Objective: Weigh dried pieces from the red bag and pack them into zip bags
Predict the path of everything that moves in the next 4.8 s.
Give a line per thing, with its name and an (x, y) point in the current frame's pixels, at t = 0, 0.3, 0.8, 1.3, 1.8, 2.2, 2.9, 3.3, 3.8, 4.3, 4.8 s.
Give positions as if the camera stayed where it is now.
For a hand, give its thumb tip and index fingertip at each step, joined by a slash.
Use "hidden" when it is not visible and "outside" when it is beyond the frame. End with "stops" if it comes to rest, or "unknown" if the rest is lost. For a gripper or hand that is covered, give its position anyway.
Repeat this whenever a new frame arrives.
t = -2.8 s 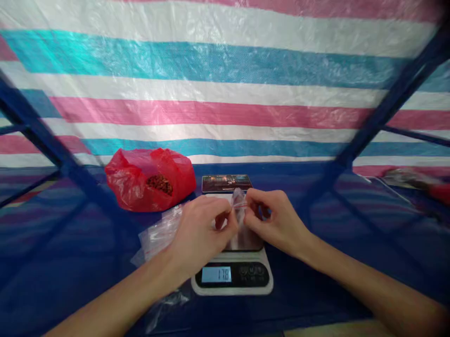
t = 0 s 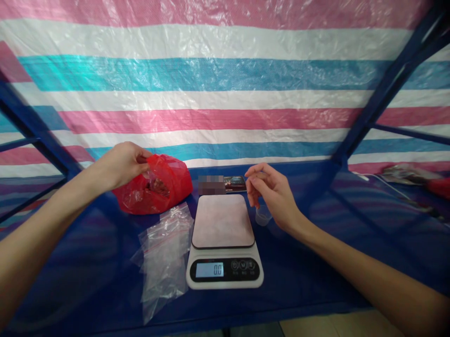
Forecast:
small clear zip bag: (153, 180) (155, 182) (156, 180) (157, 185) (156, 181) (150, 176) (119, 197) (170, 246) (167, 244) (157, 252) (157, 252)
pile of empty clear zip bags: (165, 259) (165, 259) (165, 259) (165, 259) (165, 259) (165, 259) (165, 259) (168, 262) (165, 259) (155, 255) (155, 255)
left hand: (150, 167)/(152, 170) (151, 169)/(149, 174) (151, 169)/(152, 175) (157, 176)/(159, 180) (152, 171)/(152, 176) (150, 170)/(151, 174) (108, 223)/(123, 190) (175, 272)/(193, 235) (176, 258)/(193, 225) (154, 186)/(163, 195) (164, 176)/(149, 203)
right hand: (249, 176)/(248, 176) (248, 176)/(248, 183) (247, 178)/(246, 185) (253, 175)/(250, 181) (255, 178)/(251, 183) (255, 180)/(251, 185) (257, 179)/(250, 183) (260, 176)/(254, 175) (257, 176)/(253, 176) (262, 168)/(261, 162) (262, 166)/(263, 162)

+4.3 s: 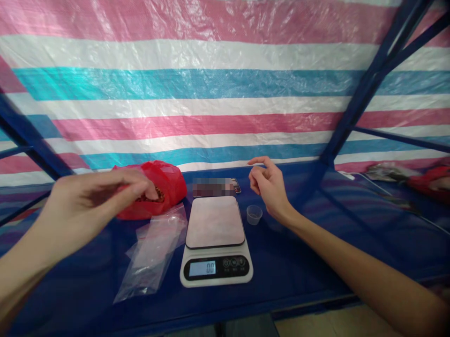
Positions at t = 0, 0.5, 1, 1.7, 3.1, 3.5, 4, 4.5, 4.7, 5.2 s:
red plastic bag of dried pieces: (155, 189) (155, 189) (140, 190) (142, 188) (138, 193) (145, 189) (145, 185) stops
left hand: (147, 190)/(156, 199) (157, 182)/(142, 208) (176, 192)/(186, 182) (179, 197)/(181, 199) (185, 199)/(192, 193) (185, 199)/(193, 195) (182, 197)/(183, 196) (182, 196)/(183, 200) stops
right hand: (250, 171)/(249, 165) (252, 169)/(252, 165) (251, 169)/(251, 163) (228, 161)/(221, 154) (143, 178)/(141, 176) (155, 156)/(153, 155) (249, 209)/(246, 213) (252, 214)/(249, 220) stops

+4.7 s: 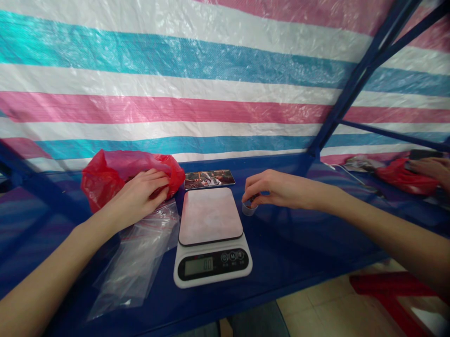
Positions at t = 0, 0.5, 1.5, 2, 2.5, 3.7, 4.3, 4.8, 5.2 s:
red plastic bag of dried pieces: (128, 177) (127, 177) (119, 174) (126, 171) (134, 168) (278, 173) stops
small clear zip bag: hidden hidden hidden hidden hidden (133, 177) (138, 168) (194, 226) (193, 231)
left hand: (171, 188)/(172, 192) (171, 188)/(171, 193) (164, 182)/(165, 186) (134, 189)/(144, 194) (92, 177)/(104, 163) (129, 178)/(125, 172) (132, 161)/(137, 163) (185, 213)/(203, 201) (179, 217)/(194, 191)

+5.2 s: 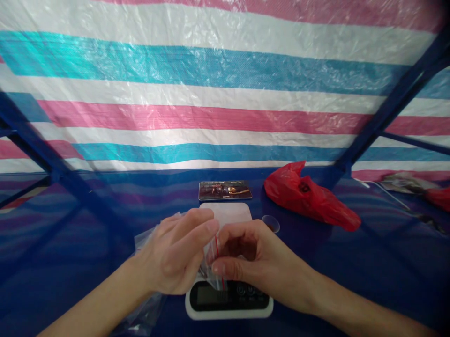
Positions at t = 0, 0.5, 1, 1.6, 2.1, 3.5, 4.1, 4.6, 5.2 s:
small clear zip bag: (212, 262) (216, 236) (215, 243) (215, 234) (212, 223) (223, 224) (223, 213) (227, 207) (224, 195)
left hand: (195, 238)/(216, 218) (221, 245)/(209, 264) (220, 252)/(221, 258) (215, 236)/(218, 255) (224, 232)/(219, 248) (217, 228)/(216, 249) (214, 215)/(210, 235) (215, 210)/(211, 196) (217, 193)/(219, 195)
right hand: (206, 282)/(210, 264) (217, 254)/(228, 246) (222, 250)/(229, 246) (212, 241)/(220, 250) (212, 237)/(224, 235) (234, 236)/(243, 247) (229, 223)/(238, 234) (234, 198)/(230, 206) (253, 169)/(239, 173)

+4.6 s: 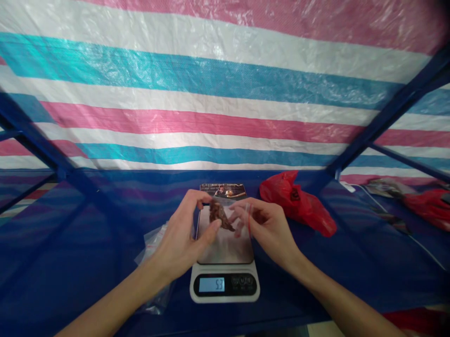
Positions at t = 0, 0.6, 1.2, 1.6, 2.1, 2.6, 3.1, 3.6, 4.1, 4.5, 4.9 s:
small clear zip bag: (226, 215) (224, 203) (255, 180) (305, 183) (307, 181) (308, 180) (242, 165) (168, 212) (169, 217) (174, 220) (167, 210)
left hand: (216, 217)/(213, 205) (218, 203)/(219, 202) (249, 181)/(241, 179) (303, 178)/(295, 181) (308, 175)/(305, 178) (306, 172)/(304, 177) (234, 166)/(223, 157) (171, 209)/(169, 214) (176, 204)/(176, 216) (180, 208)/(179, 221) (176, 201)/(176, 212)
right hand: (233, 209)/(229, 214) (250, 183)/(237, 182) (298, 193)/(293, 176) (331, 192)/(322, 185) (328, 190)/(320, 186) (325, 189)/(317, 185) (328, 194)/(311, 190) (299, 198)/(291, 201) (291, 190)/(280, 188) (288, 184)/(284, 187) (290, 189)/(283, 190)

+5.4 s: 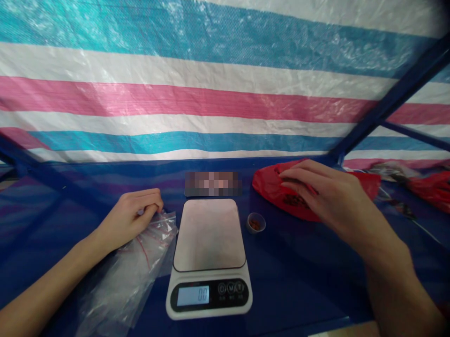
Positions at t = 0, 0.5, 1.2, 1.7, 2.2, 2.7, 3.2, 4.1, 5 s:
small clear zip bag: (148, 213) (150, 211) (148, 213) (145, 211) (146, 213) (147, 212) (152, 219) (127, 207) (109, 211)
pile of empty clear zip bags: (128, 279) (128, 279) (128, 279) (128, 279) (128, 279) (128, 279) (128, 279) (125, 281) (136, 254)
left hand: (160, 203)/(157, 218) (160, 201)/(160, 215) (159, 201)/(160, 216) (157, 199)/(160, 211) (159, 201)/(162, 215) (160, 201)/(162, 215) (154, 209)/(152, 229) (175, 214)/(181, 185) (159, 191)/(165, 176)
right hand: (291, 183)/(276, 182) (291, 184)/(282, 188) (306, 180)/(300, 180) (258, 222)/(250, 228) (256, 222)/(247, 226) (258, 222)/(246, 226) (314, 190)/(313, 202) (285, 192)/(272, 182) (288, 186)/(282, 190)

